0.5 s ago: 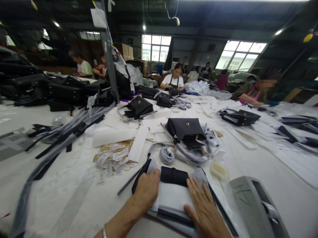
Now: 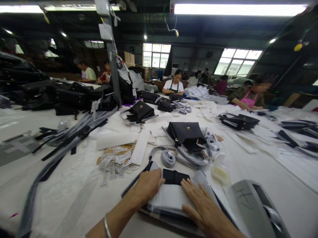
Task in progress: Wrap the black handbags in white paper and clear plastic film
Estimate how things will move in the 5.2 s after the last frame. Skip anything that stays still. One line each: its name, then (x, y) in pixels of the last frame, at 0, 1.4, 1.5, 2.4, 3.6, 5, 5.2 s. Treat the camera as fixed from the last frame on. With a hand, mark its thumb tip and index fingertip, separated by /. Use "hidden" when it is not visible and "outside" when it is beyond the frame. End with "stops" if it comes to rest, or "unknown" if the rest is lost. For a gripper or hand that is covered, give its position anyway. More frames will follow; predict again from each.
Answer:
black handbag wrapped in paper and film: (171, 197) (161, 194) (161, 194) (161, 194) (161, 194) (161, 194) (173, 195)
brown hang tag with string: hidden (118, 143) (117, 151) (91, 188) (124, 170) (160, 168) (167, 167)
left hand: (161, 178)/(160, 176) (106, 136)/(110, 140) (108, 136)/(110, 139) (113, 157)/(119, 145) (120, 158)/(124, 156) (157, 149)/(159, 151) (150, 153)/(151, 153)
right hand: (185, 207)/(182, 185) (137, 178)/(138, 178) (129, 169)/(132, 169) (104, 162)/(116, 147) (126, 169)/(134, 170) (161, 165)/(165, 175) (171, 155)/(170, 162)

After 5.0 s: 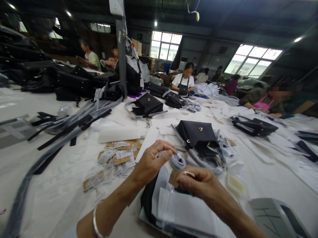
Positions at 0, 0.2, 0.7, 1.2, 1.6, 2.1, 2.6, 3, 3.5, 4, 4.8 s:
black handbag wrapped in paper and film: (181, 208) (181, 204) (176, 190) (173, 187) (171, 188) (164, 186) stops
brown hang tag with string: (176, 178) (191, 182) (183, 177) (175, 172) (175, 173) (170, 172) (163, 169) (158, 163) (155, 159) stops
left hand: (171, 154)/(172, 155) (157, 153)/(158, 153) (162, 154)/(164, 154) (159, 159)/(161, 160) (158, 158)/(161, 158) (153, 157)/(153, 158) (150, 155)/(148, 157) (150, 155)/(149, 157) (150, 152)/(149, 151) (149, 151)/(148, 148) (150, 159)/(146, 152)
right hand: (180, 177)/(182, 189) (197, 168)/(192, 175) (164, 163)/(166, 166) (159, 160)/(162, 162) (159, 160)/(162, 161) (158, 159)/(161, 161) (157, 158)/(156, 156) (154, 157)/(153, 160) (159, 153)/(154, 155) (152, 152)/(154, 160) (154, 151)/(156, 154)

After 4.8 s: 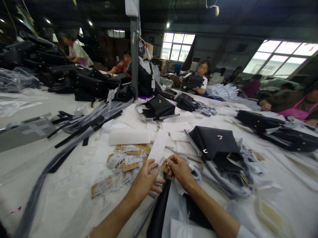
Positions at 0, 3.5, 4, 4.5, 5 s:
black handbag with gold clasp: (217, 147) (222, 146) (228, 138) outside outside
left hand: (161, 169)/(156, 159) (215, 127)/(211, 124) (203, 114)/(200, 118) outside (175, 218)/(175, 205)

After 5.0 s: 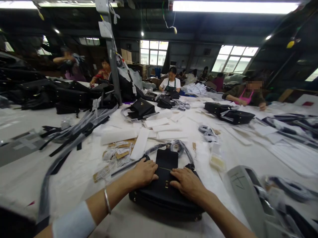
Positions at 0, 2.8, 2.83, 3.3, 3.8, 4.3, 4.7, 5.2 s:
white wrapping paper sheet: hidden (109, 108) (107, 106) (146, 85) (163, 131) (169, 137) (166, 171) (166, 175)
left hand: (157, 178)/(158, 172) (96, 79)/(99, 81) (97, 79)/(100, 81) (123, 86)/(123, 86) (145, 115)/(152, 112) (134, 132)/(136, 136) (166, 191)/(170, 175) (158, 195)/(168, 188)

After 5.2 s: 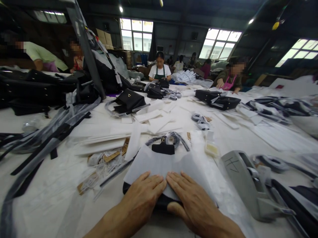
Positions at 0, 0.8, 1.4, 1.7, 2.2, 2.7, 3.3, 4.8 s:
black handbag with gold clasp: (164, 182) (164, 182) (164, 182) (164, 182) (164, 182) (164, 182) (164, 179) (166, 189)
white wrapping paper sheet: (164, 172) (161, 175) (163, 176) (163, 178) (166, 181) (165, 182) (165, 182) (168, 192)
left hand: (158, 196)/(168, 186) (167, 225)/(166, 193) (167, 205)/(164, 201) (161, 192)/(164, 188) (161, 185)/(163, 190) (164, 171)/(164, 168) (157, 159)/(157, 164) (160, 170)/(161, 173)
right hand: (170, 205)/(166, 180) (165, 186)/(165, 187) (166, 186)/(164, 187) (167, 187)/(167, 187) (173, 184)/(172, 190) (169, 166)/(165, 169) (167, 158)/(170, 164) (169, 183)/(164, 184)

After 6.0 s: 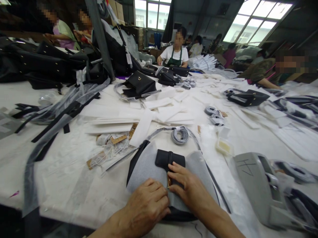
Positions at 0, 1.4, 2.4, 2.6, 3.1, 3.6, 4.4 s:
black handbag with gold clasp: (169, 182) (170, 175) (171, 166) (169, 164) (170, 165) (169, 165) (160, 161)
white wrapping paper sheet: (168, 180) (170, 171) (171, 167) (167, 165) (168, 168) (169, 167) (158, 161)
left hand: (171, 208)/(168, 206) (167, 202)/(174, 173) (145, 180)/(158, 169) (148, 188)/(159, 169) (165, 154)/(162, 142) (174, 173)/(175, 151) (173, 182)/(175, 160)
right hand: (172, 187)/(165, 176) (187, 228)/(175, 176) (190, 184)/(177, 169) (171, 176)/(174, 167) (161, 177)/(161, 157) (165, 176)/(165, 154) (142, 132)/(133, 131)

